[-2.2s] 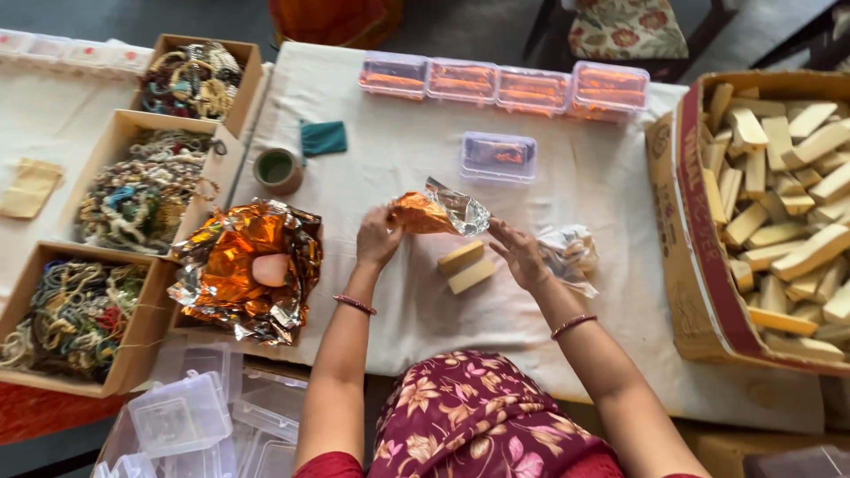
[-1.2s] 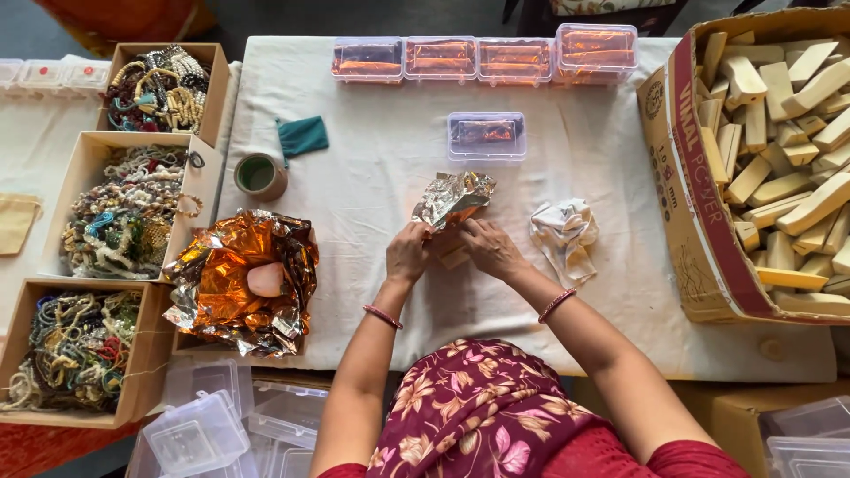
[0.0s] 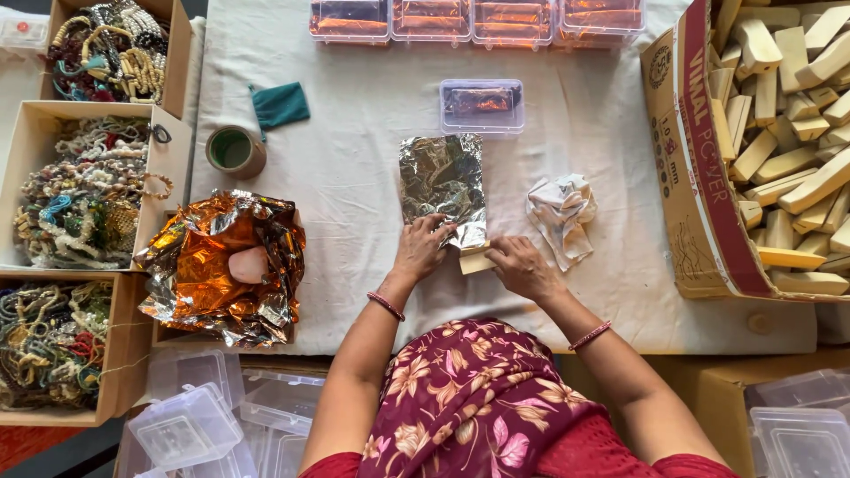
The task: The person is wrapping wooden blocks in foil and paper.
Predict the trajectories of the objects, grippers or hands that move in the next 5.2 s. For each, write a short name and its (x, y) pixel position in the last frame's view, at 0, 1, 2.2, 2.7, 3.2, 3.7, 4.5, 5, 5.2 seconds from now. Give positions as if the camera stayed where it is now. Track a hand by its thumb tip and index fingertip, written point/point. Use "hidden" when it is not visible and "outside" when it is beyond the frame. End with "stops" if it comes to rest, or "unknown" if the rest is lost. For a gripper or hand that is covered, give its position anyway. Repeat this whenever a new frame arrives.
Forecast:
pair of pale wooden blocks: (475, 259) (480, 261) (449, 224) (442, 219) stops
left hand: (446, 250)/(454, 226) (444, 251)/(454, 223) (466, 262)/(471, 226) (459, 270)/(446, 254) (437, 230)/(443, 206) (446, 242)/(438, 216) (442, 221)/(433, 217) (440, 213)/(430, 213) (439, 222)/(421, 216)
right hand: (494, 267)/(488, 253) (489, 266)/(495, 258) (459, 249)/(454, 219) (457, 230)/(452, 207) (456, 251)/(460, 223) (465, 226)/(470, 223) (464, 212)/(468, 213) stops

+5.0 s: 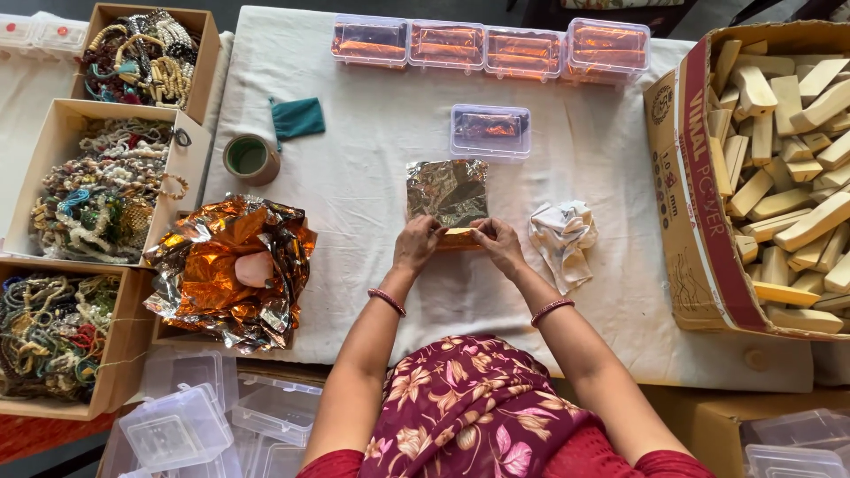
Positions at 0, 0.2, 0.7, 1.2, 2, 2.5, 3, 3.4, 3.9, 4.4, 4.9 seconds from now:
left hand: (448, 231)/(438, 230) (447, 240)/(429, 233) (444, 233)/(430, 231) (443, 228)/(432, 230) (422, 212)/(422, 199) (451, 253)/(455, 228) (446, 244)/(451, 235) (446, 240)/(447, 224) (450, 236)/(445, 210) (449, 234)/(442, 205) (441, 243)/(441, 193)
right hand: (473, 231)/(477, 233) (474, 230)/(478, 233) (475, 227)/(477, 229) (473, 228)/(478, 231) (464, 250)/(463, 234) (474, 251)/(467, 230) (465, 253)/(461, 231) (464, 242)/(464, 222) (461, 226)/(461, 220) (460, 214)/(455, 208) (462, 216)/(453, 199)

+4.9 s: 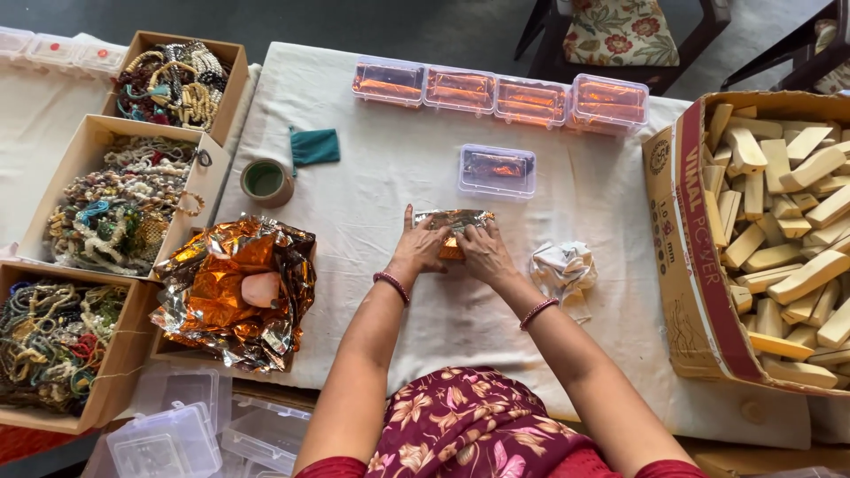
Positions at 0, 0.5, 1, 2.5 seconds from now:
left hand: (445, 274)/(447, 226) (443, 267)/(444, 233) (455, 248)/(448, 235) (450, 254)/(447, 239)

